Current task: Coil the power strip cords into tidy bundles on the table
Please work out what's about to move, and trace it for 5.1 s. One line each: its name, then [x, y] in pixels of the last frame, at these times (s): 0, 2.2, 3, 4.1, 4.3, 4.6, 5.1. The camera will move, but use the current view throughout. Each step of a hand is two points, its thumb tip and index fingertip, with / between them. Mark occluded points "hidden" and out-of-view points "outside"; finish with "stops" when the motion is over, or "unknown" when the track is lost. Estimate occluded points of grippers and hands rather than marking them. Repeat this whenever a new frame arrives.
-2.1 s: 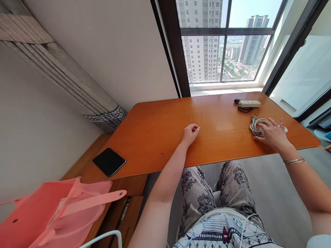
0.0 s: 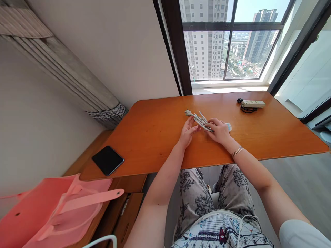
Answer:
white power strip with white cord: [217, 127] [266, 124] [269, 124] [271, 123] [271, 125] [267, 123] [269, 123]
left hand: [197, 126]/[194, 116] [73, 78]/[83, 74] [205, 121]/[203, 109] [173, 114]/[179, 122] [164, 112]/[172, 120] [141, 109]/[151, 120] [129, 123]/[125, 123]
right hand: [205, 129]/[204, 127] [254, 119]/[257, 121] [237, 98]/[231, 105] [239, 120]/[238, 115] [239, 123]/[239, 122] [240, 121]/[239, 120] [245, 117]/[243, 118]

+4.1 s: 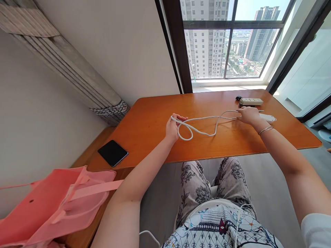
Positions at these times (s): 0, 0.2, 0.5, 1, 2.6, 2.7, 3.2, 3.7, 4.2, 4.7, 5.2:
white power strip with white cord: [266, 118] [265, 120] [263, 118] [266, 118] [258, 119] [260, 119] [273, 123] [279, 120] stops
left hand: [174, 110]/[179, 118] [166, 107]/[173, 116] [144, 105]/[153, 115] [132, 118]/[128, 119] unknown
right hand: [237, 117]/[237, 112] [237, 120]/[237, 119] [238, 118]/[237, 117] [243, 114]/[241, 115] [245, 122]/[244, 113] [248, 122]/[247, 114] [256, 127]/[259, 121] [263, 121]/[267, 121] [261, 123]/[263, 116] [242, 112]/[245, 108] [251, 95]/[250, 98]

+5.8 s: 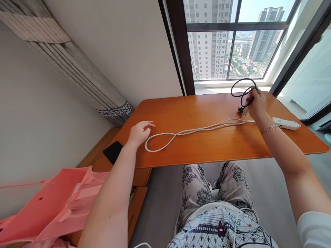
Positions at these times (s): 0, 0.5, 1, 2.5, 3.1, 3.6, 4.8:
white power strip with white cord: [285, 124] [285, 124] [285, 124] [285, 124] [285, 124] [285, 126] [273, 131]
cream power strip with black cord: [250, 105] [233, 113] [228, 117] [296, 104] [292, 115] [285, 120] [286, 118]
left hand: [151, 129]/[156, 128] [219, 121]/[218, 112] [213, 114]/[216, 114] [170, 70]/[161, 73] [187, 116]/[185, 115] [192, 135]/[187, 128] [195, 119]/[190, 119]
right hand: [253, 85]/[252, 91] [219, 110]/[212, 106] [221, 123]/[225, 106] [278, 108]/[294, 102] [270, 114]/[286, 111] [277, 121]/[275, 114] [228, 93]/[237, 97]

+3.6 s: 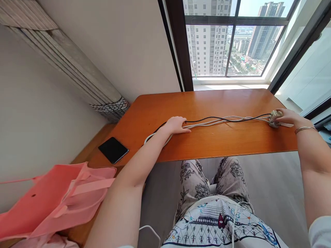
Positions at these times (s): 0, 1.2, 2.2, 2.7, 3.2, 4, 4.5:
white power strip with white cord: [282, 123] [272, 127] [241, 129] [242, 128] [229, 129] [212, 137] [204, 136]
cream power strip with black cord: [282, 117] [283, 115] [240, 122] [242, 120] [230, 122] [216, 123] [213, 122]
left hand: [190, 131]/[185, 125] [194, 115]/[189, 115] [208, 114]/[209, 104] [214, 116]/[211, 108] [235, 121]/[232, 120] [204, 118]/[202, 121] [200, 116]/[201, 117]
right hand: [274, 118]/[273, 112] [227, 90]/[237, 94] [227, 37]/[228, 65] [250, 32]/[243, 60] [241, 43]/[232, 65] [247, 83]/[255, 87] [251, 91]/[254, 100]

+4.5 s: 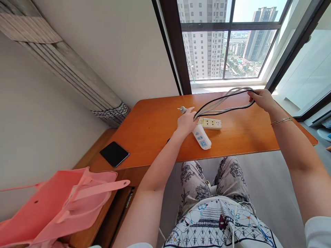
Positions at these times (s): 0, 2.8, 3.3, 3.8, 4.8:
white power strip with white cord: [202, 137] [218, 126] [208, 145] [208, 148] [209, 143]
cream power strip with black cord: [210, 123] [221, 119] [226, 127] [220, 125] [217, 128]
left hand: [198, 117]/[199, 119] [199, 107]/[205, 101] unknown
right hand: [246, 92]/[250, 100] [190, 103]/[183, 97] [199, 97]/[186, 93] [198, 100]/[185, 95] [199, 121]/[195, 103]

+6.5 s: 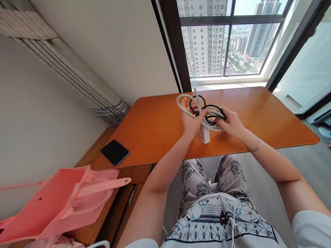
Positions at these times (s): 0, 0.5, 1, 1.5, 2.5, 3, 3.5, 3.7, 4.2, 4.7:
white power strip with white cord: [205, 134] [208, 128] [207, 145] [212, 154] [210, 141] [203, 152] [207, 144] [205, 146] [208, 148] [208, 146]
cream power strip with black cord: [214, 121] [212, 122] [221, 136] [226, 144] [227, 142] [214, 154] [218, 148] [217, 150] stops
left hand: [208, 108]/[193, 98] [201, 109]/[202, 101] [203, 118]/[208, 119] [203, 115]/[207, 121] [209, 112]/[211, 105] [214, 116]/[215, 114] [212, 109]/[208, 109] [214, 111]/[209, 111] [212, 115]/[207, 115] [216, 113]/[213, 111]
right hand: [214, 120]/[216, 117] [212, 130]/[213, 130] [213, 116]/[196, 106] [211, 117]/[195, 103] [214, 111]/[211, 106] [212, 117]/[212, 104] [212, 115]/[213, 115] [212, 116]/[212, 118] [212, 119]/[212, 125] [216, 117]/[215, 116]

